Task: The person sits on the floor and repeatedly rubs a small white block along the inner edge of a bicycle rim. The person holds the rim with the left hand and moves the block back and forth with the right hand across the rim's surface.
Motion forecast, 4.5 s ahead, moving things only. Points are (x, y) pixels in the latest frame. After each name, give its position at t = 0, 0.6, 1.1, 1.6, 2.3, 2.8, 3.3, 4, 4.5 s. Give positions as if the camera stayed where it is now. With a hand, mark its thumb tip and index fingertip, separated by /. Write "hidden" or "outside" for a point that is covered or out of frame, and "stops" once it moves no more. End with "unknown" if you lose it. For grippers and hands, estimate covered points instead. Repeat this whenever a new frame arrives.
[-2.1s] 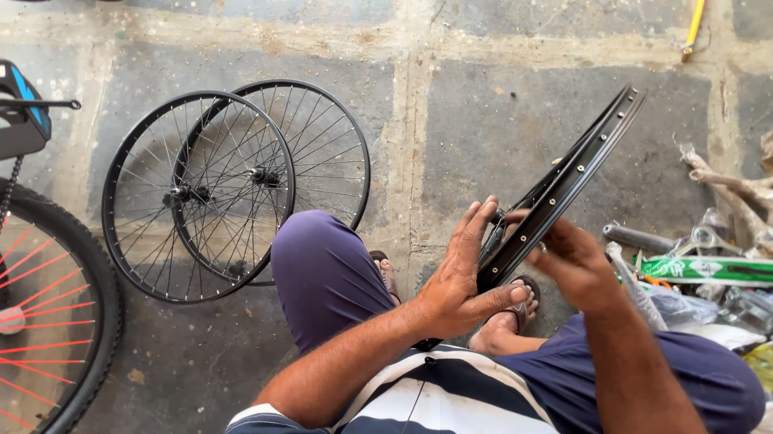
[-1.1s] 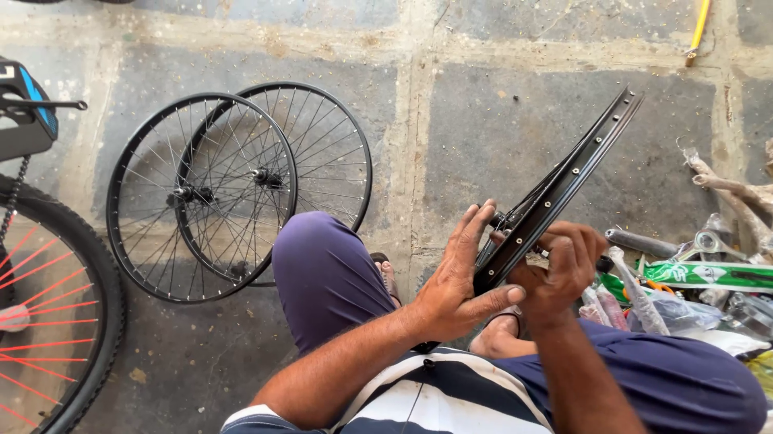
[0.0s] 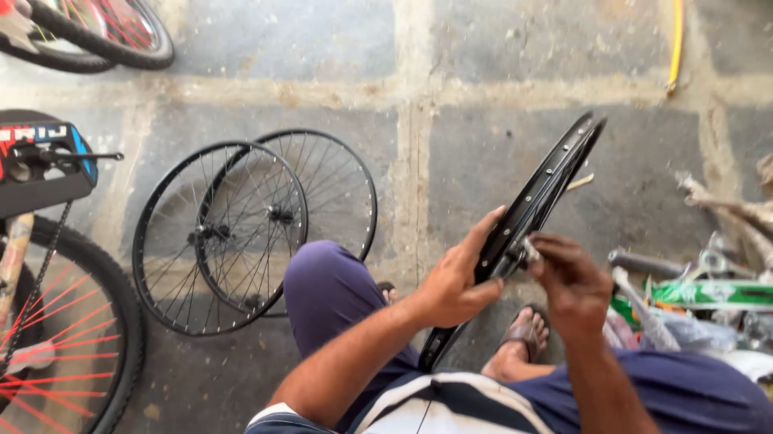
black spoked bicycle rim: (515, 235) (526, 235) (525, 241) (522, 238) (530, 245) (527, 243) (529, 242) stops
small white metal block: (530, 252) (510, 268) (522, 269) (535, 271) (547, 270) (546, 273) (545, 276) (547, 283) hidden
left hand: (494, 284)/(495, 208) (508, 299)/(475, 217) (512, 309)/(476, 230) (515, 305)/(479, 225) (526, 318)/(494, 233) (519, 314)/(484, 231) (523, 321)/(489, 237) stops
right hand: (526, 261)/(528, 244) (500, 255)/(518, 240) (507, 243)/(516, 228) (509, 248)/(534, 255) (509, 269)/(505, 241) (514, 287)/(498, 254) (527, 279)/(534, 254) (522, 278)/(535, 254) (532, 279)/(522, 241)

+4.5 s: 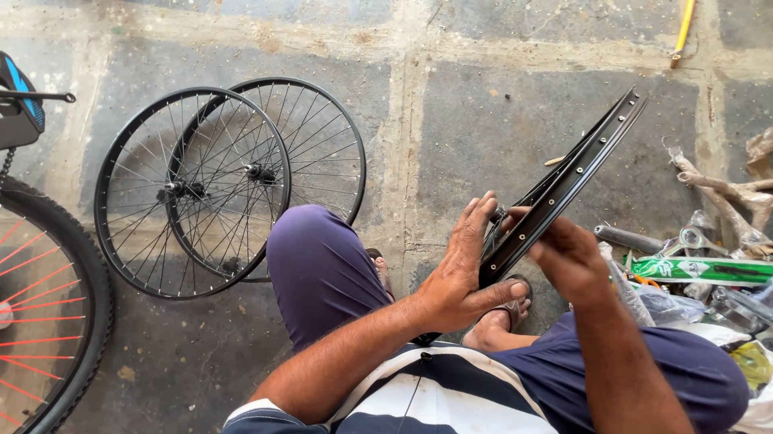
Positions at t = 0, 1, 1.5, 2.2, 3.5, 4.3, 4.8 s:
black spoked bicycle rim: (536, 216) (525, 202) (526, 208) (519, 214) (531, 211) (525, 209) (524, 209)
left hand: (518, 293)/(488, 204) (555, 219)/(549, 140) (488, 289)/(496, 211) (507, 291)/(500, 210) (516, 297)/(510, 217) (517, 290)/(503, 216) (518, 294)/(503, 216)
right hand: (529, 251)/(521, 211) (512, 238)/(517, 229) (520, 237)/(512, 217) (509, 260)/(495, 227) (514, 243)/(527, 219) (510, 243)/(517, 221) (526, 242)/(519, 218)

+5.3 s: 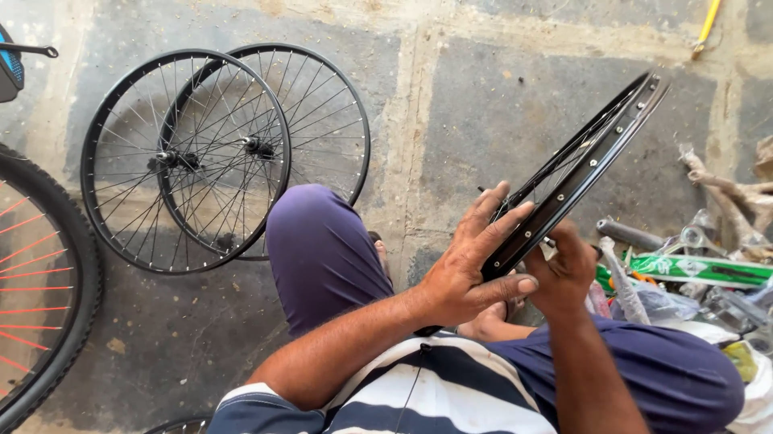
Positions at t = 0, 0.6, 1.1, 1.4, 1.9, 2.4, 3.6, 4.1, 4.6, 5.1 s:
black spoked bicycle rim: (547, 203) (551, 204) (553, 203) (551, 202) (552, 202) (548, 201) (545, 203) (542, 198) (540, 200) (564, 205)
small white metal block: (547, 248) (545, 253) (551, 250) (548, 251) (542, 253) (548, 244) hidden (528, 225) (515, 225) (518, 232)
left hand: (529, 288)/(523, 208) (531, 292)/(527, 211) (532, 292)/(524, 216) (528, 290)/(521, 213) (529, 289)/(522, 212) (526, 290)/(521, 210) (561, 250)/(551, 142) (494, 271)/(515, 190) (508, 269)/(500, 188) (513, 274)/(504, 194)
right hand: (524, 236)/(539, 222) (522, 237)/(542, 230) (521, 236)/(550, 227) (527, 237)/(530, 217) (527, 234)/(553, 238) (517, 253)/(520, 220) (525, 234)/(529, 235) (534, 211)/(532, 198) (504, 225)/(517, 203) (505, 225)/(524, 196)

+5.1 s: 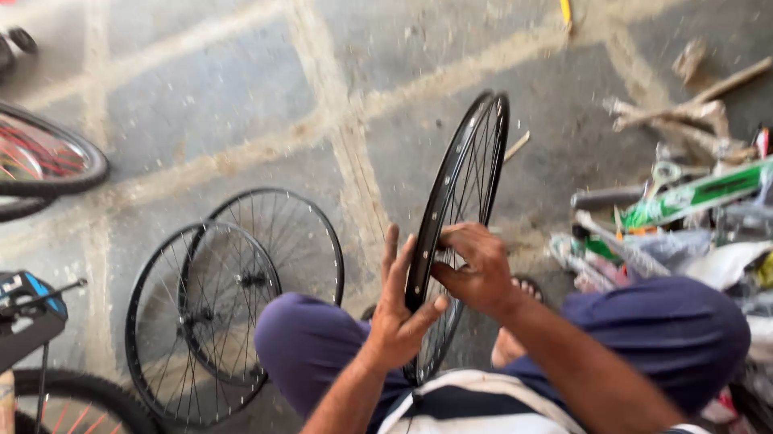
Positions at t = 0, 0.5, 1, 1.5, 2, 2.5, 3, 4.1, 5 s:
black spoked bicycle rim: (458, 223) (454, 220) (450, 230) (449, 228) (452, 229) (451, 229) (442, 229) (461, 226) (465, 227)
small white metal block: (449, 257) (469, 251) (488, 246) (488, 247) (488, 248) (483, 247) (472, 234) hidden hidden
left hand: (445, 299)/(411, 236) (462, 313)/(425, 252) (468, 300)/(435, 233) (467, 303)/(410, 231) (465, 305)/(416, 234) (462, 306)/(412, 236) (449, 259)/(427, 181) (473, 324)/(426, 247) (471, 318)/(423, 246)
right hand: (437, 256)/(437, 227) (433, 256)/(435, 229) (470, 232)/(479, 221) (473, 252)/(449, 229) (462, 250)/(466, 233) (453, 241)/(473, 226) (486, 233)/(481, 221) (480, 266)/(468, 241) (452, 255)/(452, 231)

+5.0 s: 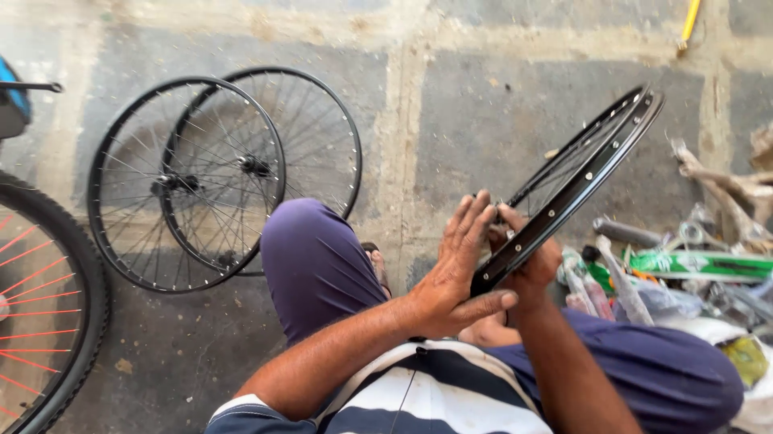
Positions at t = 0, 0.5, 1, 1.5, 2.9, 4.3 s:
black spoked bicycle rim: (546, 211) (542, 209) (539, 210) (524, 206) (541, 208) (522, 204)
small white metal block: hidden (533, 259) hidden hidden hidden (532, 243)
left hand: (508, 302)/(487, 211) (507, 297)/(486, 209) (508, 300)/(487, 209) (548, 241)/(538, 141) (509, 300)/(491, 210) (499, 285)/(476, 201)
right hand: (502, 231)/(517, 208) (518, 236)/(539, 223) (530, 255)/(509, 225) (510, 237)/(502, 219) (540, 266)/(508, 234) (501, 240)/(509, 208)

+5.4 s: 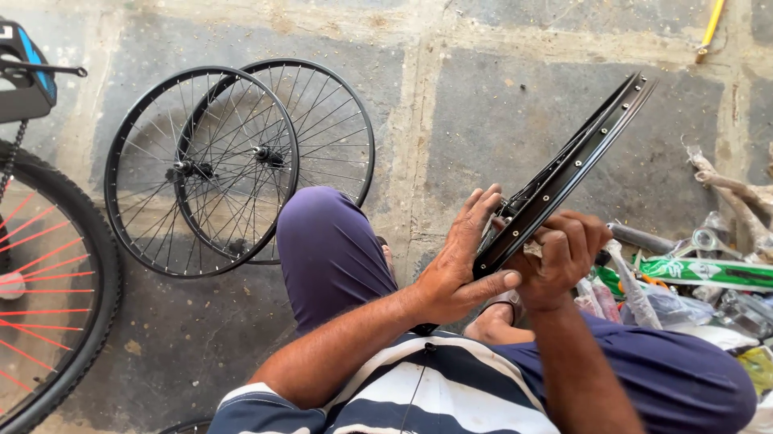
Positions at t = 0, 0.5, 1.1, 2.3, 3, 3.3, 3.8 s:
black spoked bicycle rim: (540, 203) (542, 203) (525, 204) (538, 222) (530, 214) (535, 208) (533, 205)
small white metal block: (533, 250) (547, 244) (537, 222) hidden hidden hidden (532, 233)
left hand: (514, 282)/(493, 199) (517, 284)/(498, 200) (518, 235)/(534, 143) (497, 277)/(504, 201) (502, 274)/(500, 197) (511, 276)/(504, 200) (514, 280)/(487, 190)
right hand: (504, 233)/(537, 237) (514, 242)/(524, 211) (549, 228)/(552, 210) (498, 237)/(494, 206) (493, 248)/(492, 212) (496, 241)/(526, 230) (506, 234)/(519, 212)

